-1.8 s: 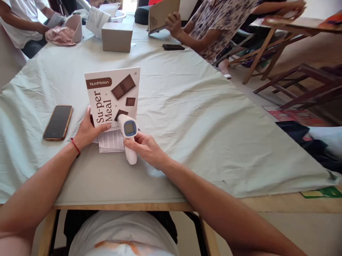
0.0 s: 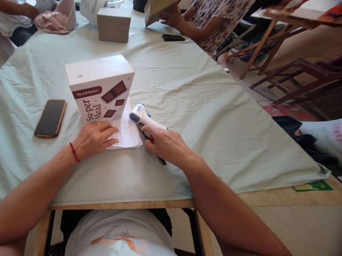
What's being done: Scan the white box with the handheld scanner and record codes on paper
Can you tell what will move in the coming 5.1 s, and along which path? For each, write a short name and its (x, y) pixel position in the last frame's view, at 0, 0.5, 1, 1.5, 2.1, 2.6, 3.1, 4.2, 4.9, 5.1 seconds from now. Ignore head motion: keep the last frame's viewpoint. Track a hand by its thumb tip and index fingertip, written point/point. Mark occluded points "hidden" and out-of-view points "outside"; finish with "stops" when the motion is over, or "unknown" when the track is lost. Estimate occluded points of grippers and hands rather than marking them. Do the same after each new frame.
black pen: (152, 146) (169, 143) (161, 131) (154, 134) (154, 134) (154, 134) (156, 134) stops
left hand: (117, 137)/(116, 132) (121, 144)/(125, 142) (123, 146)/(121, 143) stops
right hand: (149, 140)/(141, 135) (144, 127)/(138, 125) (136, 134)/(136, 134) (132, 135)/(132, 137) (132, 136)/(132, 137) (133, 135)/(133, 138) (134, 134)/(134, 138) stops

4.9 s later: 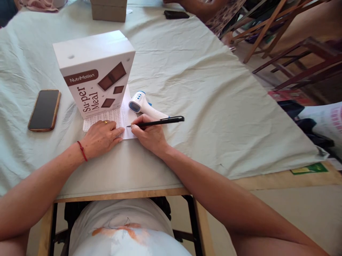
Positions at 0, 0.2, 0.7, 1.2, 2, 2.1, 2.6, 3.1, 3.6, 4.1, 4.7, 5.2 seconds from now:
white Super Meal box: (95, 72) (95, 72) (95, 72) (95, 72) (93, 73) (93, 74) (102, 78) (105, 78) (105, 79) (105, 80) (104, 77) (102, 74)
white and blue handheld scanner: (146, 108) (146, 108) (146, 108) (146, 108) (146, 106) (145, 107) (158, 101) (130, 118) (130, 120) (138, 120) (146, 129) (155, 118)
black pen: (156, 122) (158, 121) (157, 121) (159, 130) (146, 136) stops
left hand: (121, 137)/(120, 132) (121, 137)/(120, 132) (121, 137)/(120, 132) (121, 137)/(120, 134) (97, 110)/(85, 91) (96, 113)/(82, 93) (101, 107)/(90, 97) (102, 109)/(94, 98) (103, 109)/(95, 99) (103, 110)/(95, 95) (102, 111)/(91, 95) (99, 110)/(86, 91)
right hand: (133, 125)/(134, 128) (134, 124)/(135, 127) (134, 125)/(135, 127) (138, 121)/(134, 121) (148, 113)/(147, 100) (143, 116)/(148, 102) (148, 111)/(145, 118) (124, 126)/(129, 130) (124, 125)/(127, 130) (130, 125)/(129, 124) (135, 132)/(137, 137) (146, 119)/(148, 125)

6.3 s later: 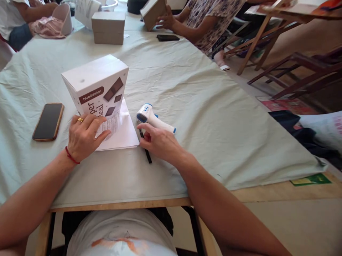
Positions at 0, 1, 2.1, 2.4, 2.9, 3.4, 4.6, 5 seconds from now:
black pen: (145, 144) (151, 136) (147, 138) (147, 138) (149, 138) (149, 138) (151, 143) (136, 138)
left hand: (110, 129)/(105, 122) (119, 147)/(117, 145) stops
right hand: (142, 138)/(136, 130) (132, 137)/(131, 138) (131, 138)/(131, 140) (131, 137)/(131, 140) (132, 137)/(132, 141) (132, 137)/(133, 141) (135, 131)/(132, 127) (135, 135)/(125, 123)

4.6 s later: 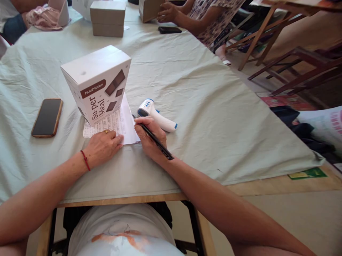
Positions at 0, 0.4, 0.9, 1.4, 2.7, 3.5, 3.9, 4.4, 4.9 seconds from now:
white Super Meal box: (97, 84) (97, 84) (97, 84) (95, 83) (99, 98) (101, 100) (101, 100) (100, 99) (99, 96)
white and blue handheld scanner: (156, 117) (156, 117) (156, 117) (156, 117) (158, 106) (123, 138) (124, 138) (129, 143) (153, 150)
black pen: (153, 138) (137, 134) (126, 135) (129, 134) (129, 140) stops
left hand: (121, 144)/(118, 141) (120, 144)/(120, 141) (120, 143)/(120, 138) (98, 115)/(69, 90) (94, 121)/(88, 107) (95, 125)/(89, 108) (95, 125)/(89, 108) (96, 123)/(89, 109) (96, 122)/(89, 108)
right hand: (136, 126)/(133, 123) (135, 131)/(125, 118) (126, 139)/(121, 130) (127, 140)/(123, 130) (147, 117)/(146, 110) (117, 144)/(123, 146) (117, 143)/(123, 146) (117, 148)/(122, 145) (127, 152)/(133, 152)

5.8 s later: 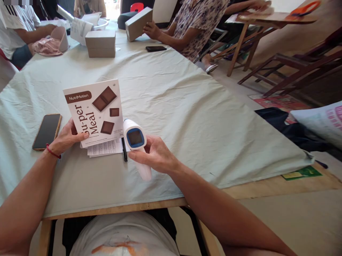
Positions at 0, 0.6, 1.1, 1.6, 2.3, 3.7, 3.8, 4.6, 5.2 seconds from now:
white Super Meal box: (95, 112) (95, 114) (96, 114) (81, 104) stops
white and blue handheld scanner: (137, 148) (137, 125) (137, 130) stops
black pen: (125, 149) (125, 149) (125, 149) (127, 144) (134, 141) (142, 143) stops
right hand: (128, 154)/(135, 152) (134, 134)/(136, 125) (126, 140)/(127, 139) (128, 145)/(120, 138) (126, 144)/(127, 139) (123, 144)/(122, 145) stops

